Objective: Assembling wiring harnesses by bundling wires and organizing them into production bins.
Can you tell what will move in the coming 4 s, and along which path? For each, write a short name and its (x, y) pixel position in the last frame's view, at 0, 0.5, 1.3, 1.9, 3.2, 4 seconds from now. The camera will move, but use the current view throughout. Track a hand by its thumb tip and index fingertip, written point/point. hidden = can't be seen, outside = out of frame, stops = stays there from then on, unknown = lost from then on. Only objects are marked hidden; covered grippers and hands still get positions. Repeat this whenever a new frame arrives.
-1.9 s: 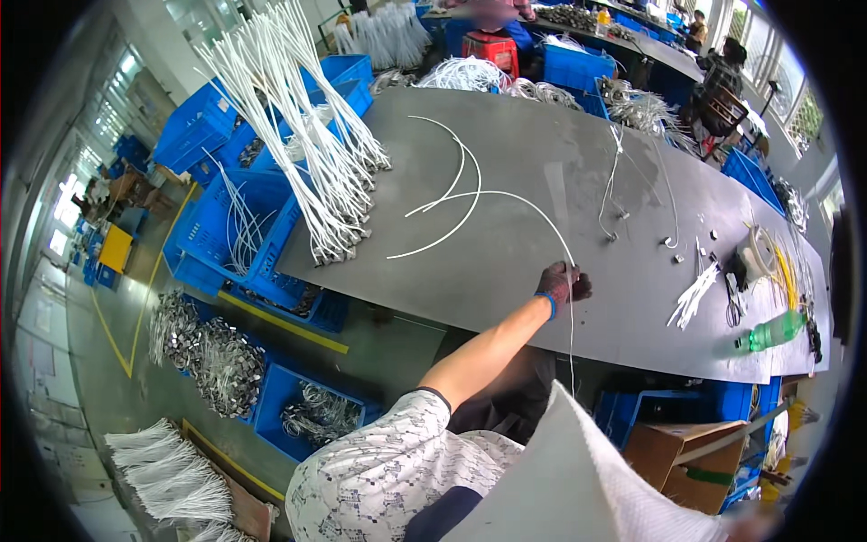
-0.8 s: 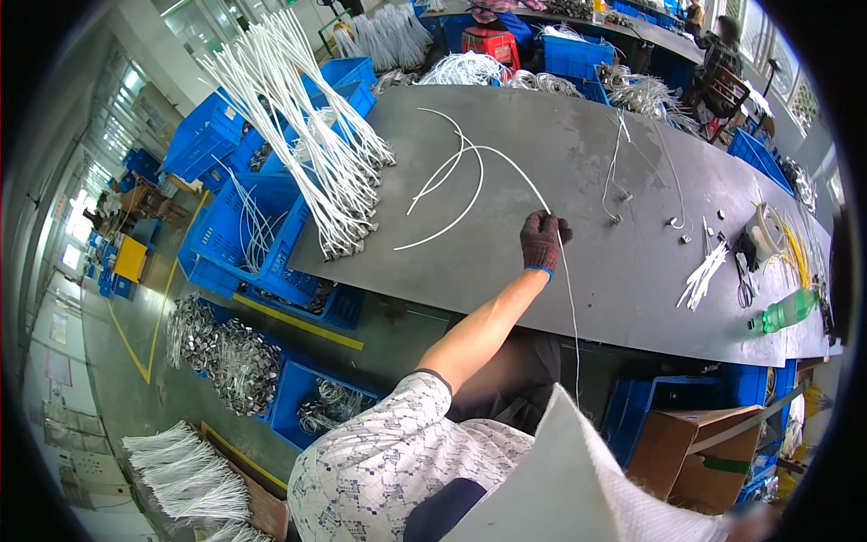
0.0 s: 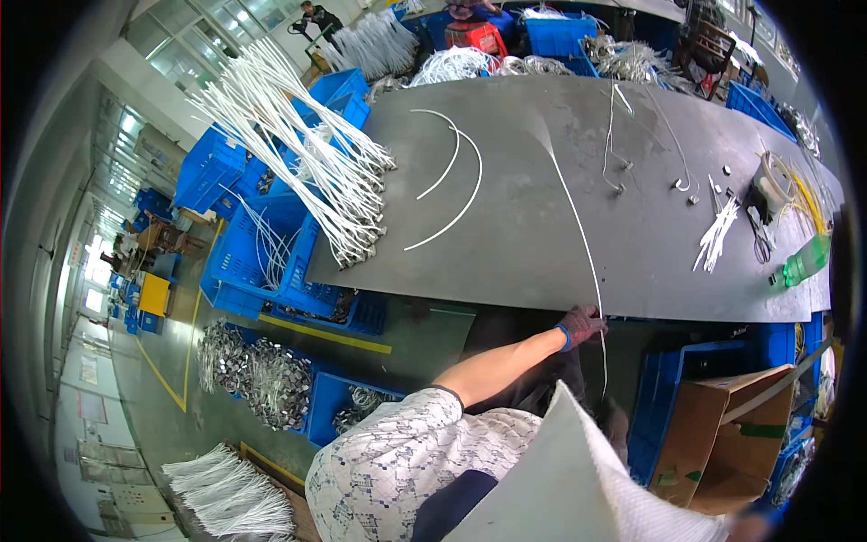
white tube sleeve: (576, 217) (624, 195) (556, 178) stops
white tube sleeve: (480, 176) (480, 176) (474, 182) (482, 173) (520, 126) (522, 171)
thin wire with metal clip: (604, 355) (603, 295) hidden hidden hidden hidden
thin wire with metal clip: (607, 146) (607, 146) (602, 144) (620, 222) (601, 314) (580, 327)
left hand: (606, 318)/(606, 319) (605, 306)/(604, 308) (412, 255)/(404, 246) (467, 249)/(468, 248) (585, 247)/(584, 248) (567, 249)/(571, 253)
right hand: (596, 409)/(596, 409) (617, 295)/(605, 297) (608, 191)/(614, 183) (620, 375)/(622, 366) (608, 393)/(606, 398) (596, 427)/(595, 422)

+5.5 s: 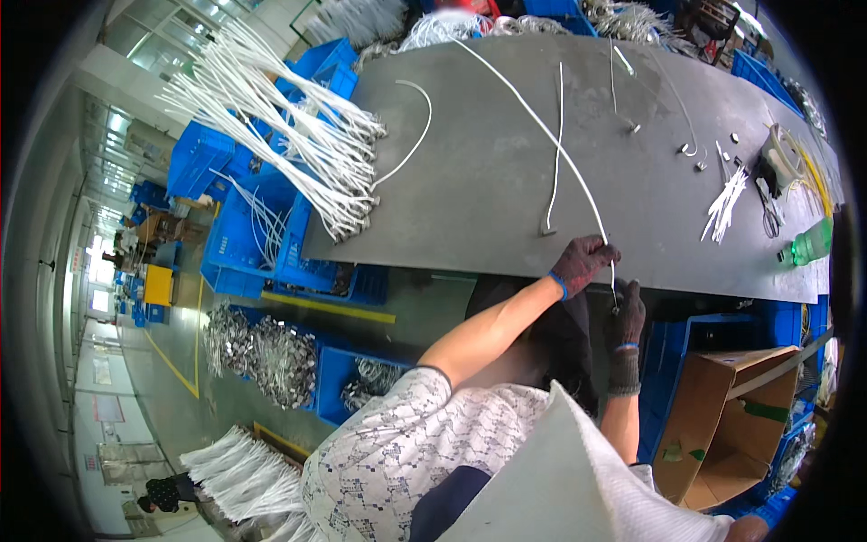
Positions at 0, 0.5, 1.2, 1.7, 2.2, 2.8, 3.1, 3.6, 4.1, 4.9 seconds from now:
white tube sleeve: (542, 125) (549, 152) (530, 126) stops
white tube sleeve: (429, 119) (429, 119) (427, 112) (423, 106) (447, 133) (499, 140) (551, 118) (424, 86) (575, 142) (597, 154)
thin wire with metal clip: (614, 95) (614, 95) (614, 95) (604, 79) (644, 165) (643, 234) (584, 246) (588, 235) (608, 286) hidden
left hand: (613, 250)/(615, 257) (610, 258)/(615, 266) (404, 184)/(396, 179) (397, 182)/(393, 184) (453, 201)/(443, 203) (553, 198)/(553, 198) (606, 185)/(607, 184) (537, 112)/(537, 111) (600, 224)/(600, 226) (616, 234)/(619, 234)
right hand: (636, 283)/(614, 284) (604, 274)/(621, 260) (596, 166)/(599, 162) (623, 137)/(629, 133) (657, 263)/(661, 252) (605, 384)/(612, 366) (612, 351)/(613, 337) (612, 381)/(614, 366) (609, 323)/(612, 315) (636, 234)/(616, 229)

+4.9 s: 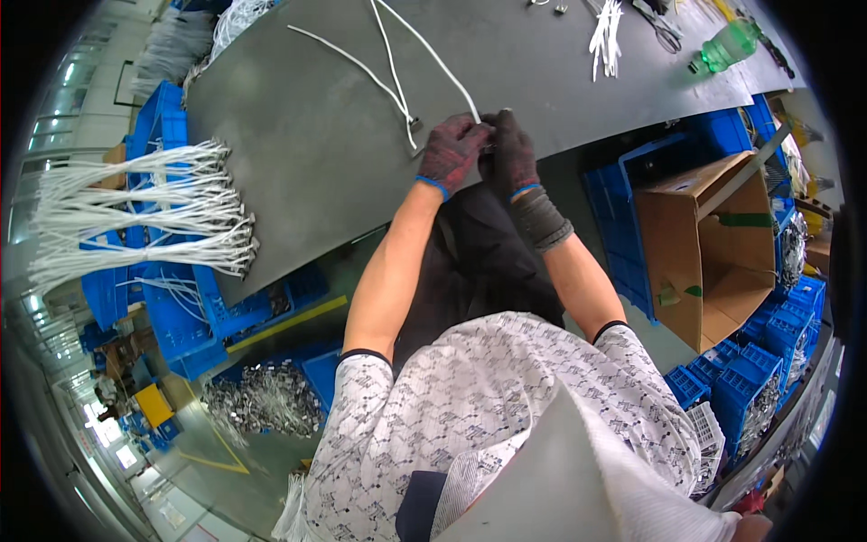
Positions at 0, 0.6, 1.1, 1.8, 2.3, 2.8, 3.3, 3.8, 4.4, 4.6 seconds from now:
bunch of white sleeved wires with clips: hidden hidden hidden hidden (176, 312) (184, 281) (162, 289) (179, 290) (196, 271) (219, 262)
left hand: (488, 124)/(493, 122) (354, 229)/(358, 230) (367, 374)/(372, 374) (265, 348)/(269, 347) (189, 310)/(192, 315) (192, 269)/(195, 283) (148, 273)/(155, 269) (190, 279)/(195, 281) (214, 284)/(217, 282) (236, 283)/(240, 278)
right hand: (511, 115)/(488, 118) (553, 94)/(553, 79) (533, 70)/(531, 68) (286, 249)/(292, 248) (300, 224)/(314, 231) (335, 234)/(347, 236) (305, 236)/(310, 227) (351, 232)/(352, 219) (357, 227)/(351, 215) (404, 228)/(404, 212)

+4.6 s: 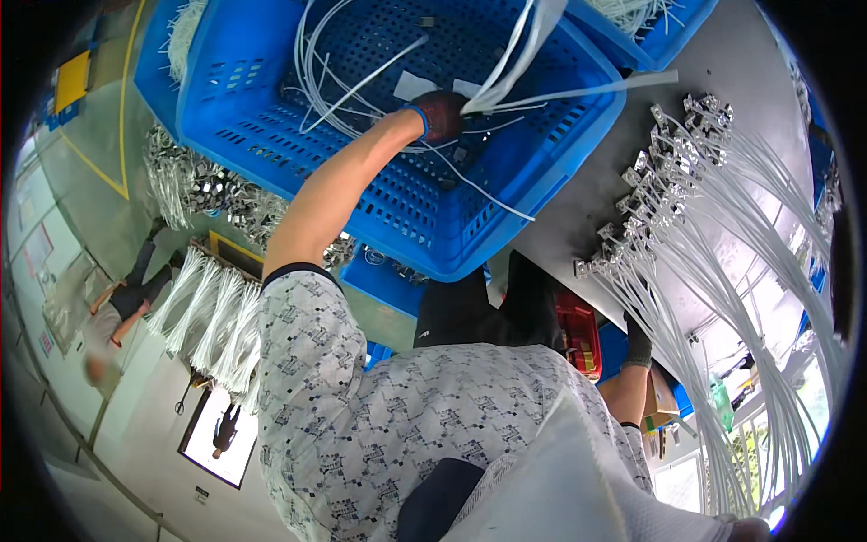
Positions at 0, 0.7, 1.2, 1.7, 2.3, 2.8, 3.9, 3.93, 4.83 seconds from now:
bunch of white sleeved wires with clips: (494, 92) (495, 152) (443, 80) (291, 117) (172, 54) (87, 82) (213, 296) (235, 292) (410, 326)
left hand: (462, 124)/(466, 117) (412, 179)/(427, 159) (421, 108)/(408, 95) (350, 96)/(375, 126) unknown
right hand: (627, 310)/(634, 299) (627, 298)/(634, 287) (618, 289)/(618, 276) (626, 277)/(616, 277) (624, 281)/(604, 290) (603, 274)/(595, 277) (510, 237)/(462, 254) (513, 241)/(466, 257) (582, 257)/(548, 250)

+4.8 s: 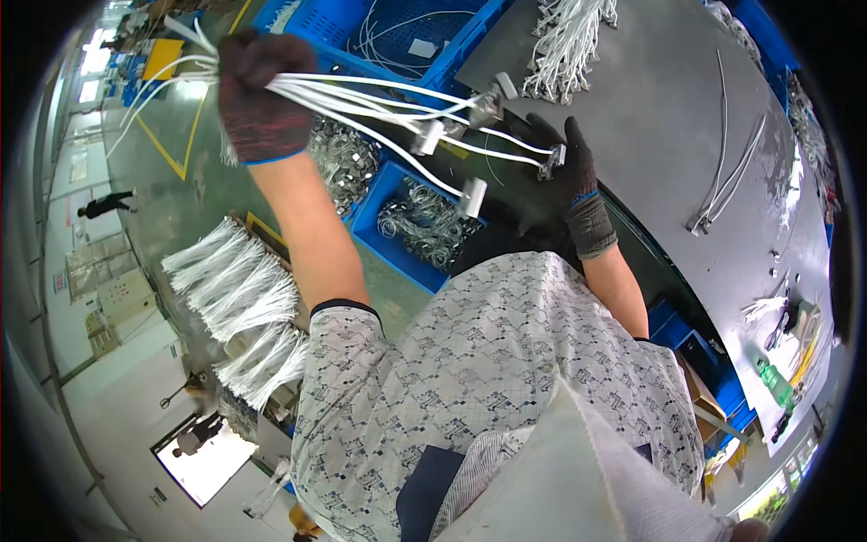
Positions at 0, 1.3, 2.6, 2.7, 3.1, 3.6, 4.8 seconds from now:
bunch of white sleeved wires with clips: (305, 89) (414, 167) (747, 155) (717, 152) (707, 176) (719, 183) (724, 175)
left hand: (236, 42)/(245, 54) (486, 166)/(532, 178) (737, 204)/(727, 189) (700, 174)/(687, 152) (690, 173)/(681, 159) (709, 178)/(699, 155) (716, 197)/(714, 160)
right hand: (574, 123)/(531, 122) (568, 174)/(554, 136) (714, 266)/(710, 260) (720, 273)/(716, 267) (728, 283)/(731, 283) (728, 295)/(733, 296) (733, 294)/(736, 292)

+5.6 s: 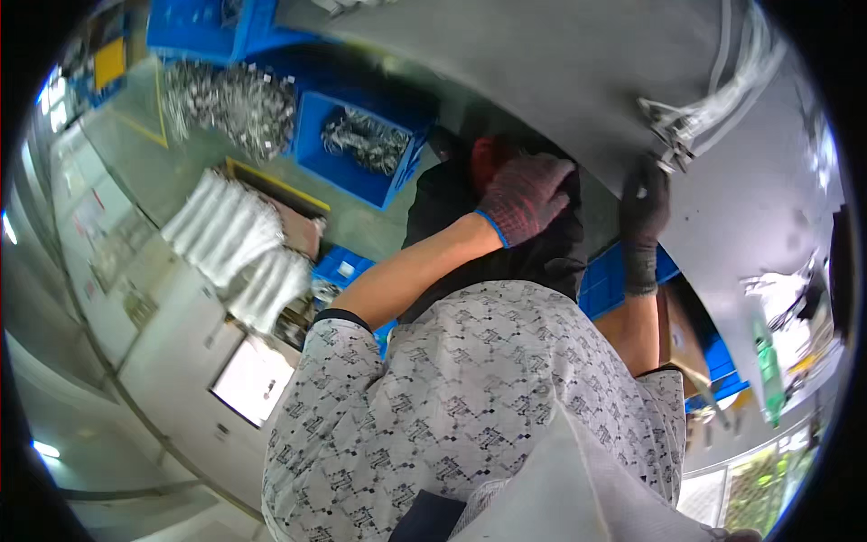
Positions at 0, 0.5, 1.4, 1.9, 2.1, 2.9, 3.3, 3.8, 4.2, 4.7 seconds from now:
white tube sleeve: hidden (357, 81) (407, 38) (360, 114) (320, 134) (166, 17) outside outside hidden hidden
left hand: (557, 194)/(560, 160) (407, 178)/(405, 173) (411, 158)/(418, 154) (413, 167)/(421, 162) (357, 174)/(369, 171) (262, 2)/(265, 3) outside outside unknown
right hand: (625, 178)/(632, 163) (482, 158)/(482, 152) (451, 83)/(456, 77) (417, 141)/(425, 137) (368, 194)/(371, 185) outside outside outside outside (463, 82)/(466, 68)

